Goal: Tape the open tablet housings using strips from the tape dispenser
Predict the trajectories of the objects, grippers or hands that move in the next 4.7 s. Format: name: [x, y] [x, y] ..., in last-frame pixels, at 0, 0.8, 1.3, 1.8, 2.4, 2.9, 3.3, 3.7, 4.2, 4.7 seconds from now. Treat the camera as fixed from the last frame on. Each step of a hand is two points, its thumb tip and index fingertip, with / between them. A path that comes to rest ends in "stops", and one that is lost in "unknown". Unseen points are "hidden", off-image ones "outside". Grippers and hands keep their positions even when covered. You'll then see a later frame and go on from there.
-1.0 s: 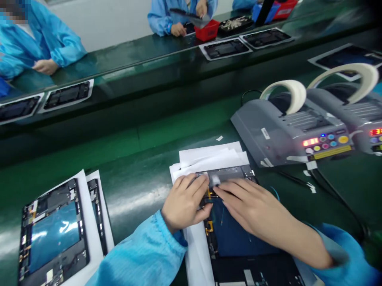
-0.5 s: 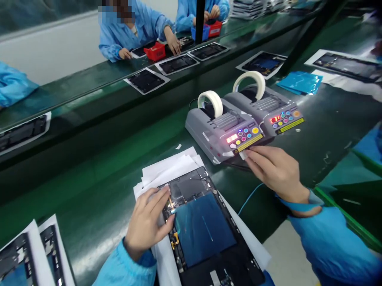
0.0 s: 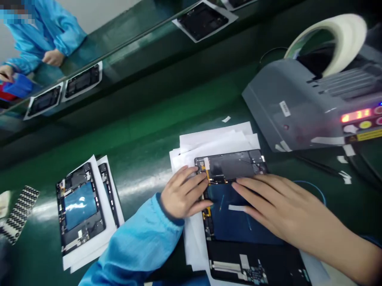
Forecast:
white tape strip: [238, 208] [217, 200] [218, 203] [219, 188] [212, 182] [214, 180] hidden hidden hidden hidden
white tape strip: hidden hidden hidden hidden hidden hidden hidden [345, 146] [271, 190] [260, 197]
left hand: [214, 204]/[209, 182] [214, 211]/[212, 181] [213, 207]/[215, 180] [216, 202]/[218, 180] [216, 202]/[217, 180] [214, 199]/[213, 184] [208, 196]/[214, 182] [205, 188]/[211, 180] [265, 182]/[250, 179] [251, 169]/[246, 172]
right hand: [257, 213]/[244, 196] [223, 195]/[216, 174] [224, 197]/[215, 177] [240, 193]/[218, 187] [233, 181]/[216, 181] [230, 185]/[217, 182] [303, 196]/[279, 188] [348, 155]/[353, 141] [279, 186]/[276, 178] [268, 194]/[264, 172]

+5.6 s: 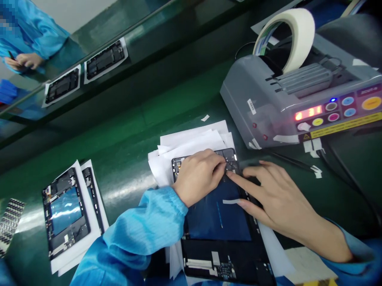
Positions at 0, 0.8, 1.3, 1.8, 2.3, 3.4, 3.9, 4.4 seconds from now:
white tape strip: [230, 202] [233, 189] [230, 193] [231, 189] [232, 190] [240, 169] [229, 167] [229, 167]
left hand: [222, 164]/[225, 165] [226, 172]/[226, 171] [223, 180]/[227, 170] [228, 186]/[227, 169] [228, 188]/[222, 176] [225, 187]/[226, 176] stops
right hand: [238, 196]/[229, 175] [236, 183]/[233, 166] [236, 189]/[232, 168] [236, 187]/[231, 171] [237, 187]/[231, 171] [249, 174]/[241, 168] [239, 178]/[231, 171] [240, 179]/[232, 170]

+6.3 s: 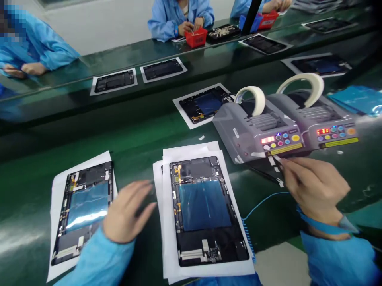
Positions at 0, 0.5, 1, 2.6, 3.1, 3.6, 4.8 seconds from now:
white tape strip: hidden hidden hidden hidden [275, 160] [213, 208] [187, 203]
black tweezers: hidden [191, 171] [190, 174] hidden [288, 173] hidden hidden
left hand: [156, 201]/[161, 183] [184, 191]/[181, 174] [186, 192]/[184, 174] [187, 193]/[183, 172] [184, 183]/[183, 168] [184, 190]/[182, 181] [186, 198]/[185, 184]

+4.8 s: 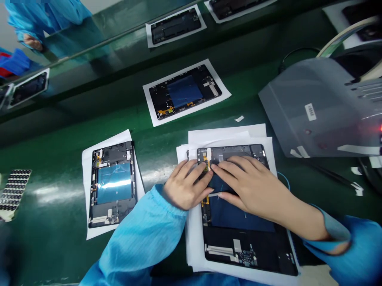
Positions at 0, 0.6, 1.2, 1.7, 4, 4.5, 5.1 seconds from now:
open tablet housing on white sheet: [242, 208] [242, 208] [242, 208] [242, 208] [221, 204] [224, 213] [229, 230]
white tape strip: [214, 195] [219, 175] [211, 172] [212, 170] hidden hidden hidden
left hand: [213, 189]/[212, 173] [215, 185]/[216, 169] [217, 186]/[216, 171] [217, 187]/[212, 175] [197, 142]/[196, 144] unknown
right hand: [220, 191]/[213, 167] [231, 178]/[218, 173] [231, 174]/[215, 173] [231, 172]/[217, 172] unknown

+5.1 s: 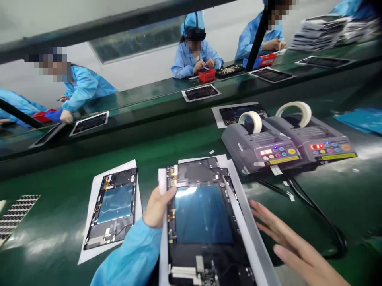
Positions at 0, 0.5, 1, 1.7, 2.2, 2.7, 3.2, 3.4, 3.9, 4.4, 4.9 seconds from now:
open tablet housing on white sheet: [203, 221] [216, 216] stops
white tape strip: hidden [274, 170] [256, 183] [230, 202] [228, 197] [228, 195] [227, 195] [227, 195] [234, 197] [230, 188] [227, 192]
black tweezers: hidden [292, 182] [309, 199] hidden hidden hidden hidden hidden [247, 200] [238, 189] hidden
left hand: [177, 188]/[176, 185] [169, 203]/[167, 189] [215, 203]/[214, 181] [230, 183]/[225, 180] [222, 182]/[223, 184] [224, 184]/[220, 184] [214, 180]/[213, 182] [219, 176]/[220, 180] [224, 183]/[225, 184] [226, 185]/[227, 188] [221, 182]/[223, 183]
right hand: [265, 237]/[250, 203] [284, 190]/[285, 176] [288, 197]/[282, 189] [237, 201]/[234, 191] [233, 197]/[229, 185] [233, 195]/[226, 184] [234, 195]/[224, 185] [233, 196]/[222, 185] [238, 193]/[232, 188] [232, 185]/[224, 177] [230, 189]/[225, 180]

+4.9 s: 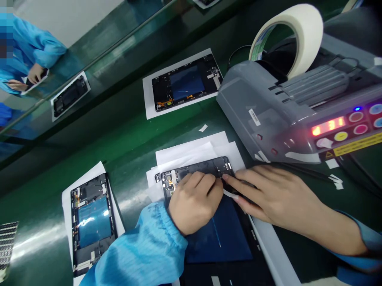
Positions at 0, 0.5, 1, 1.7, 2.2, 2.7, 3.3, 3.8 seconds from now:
open tablet housing on white sheet: [218, 234] [218, 234] [218, 234] [218, 234] [218, 234] [218, 234] [216, 237] [213, 246]
white tape strip: [230, 195] [230, 195] [231, 193] [229, 195] [221, 175] hidden hidden hidden
left hand: [218, 186]/[221, 183] [219, 188]/[221, 183] [215, 193]/[222, 182] [217, 190]/[223, 180] [217, 192]/[223, 181] [220, 191]/[223, 180] [157, 179]/[156, 181] [158, 186]/[163, 183]
right hand: [233, 192]/[224, 177] [236, 193]/[225, 181] [237, 192]/[225, 180] [238, 194]/[227, 182] [232, 183]/[224, 176] [233, 194]/[226, 185] [239, 216]/[229, 193] [240, 212]/[224, 197]

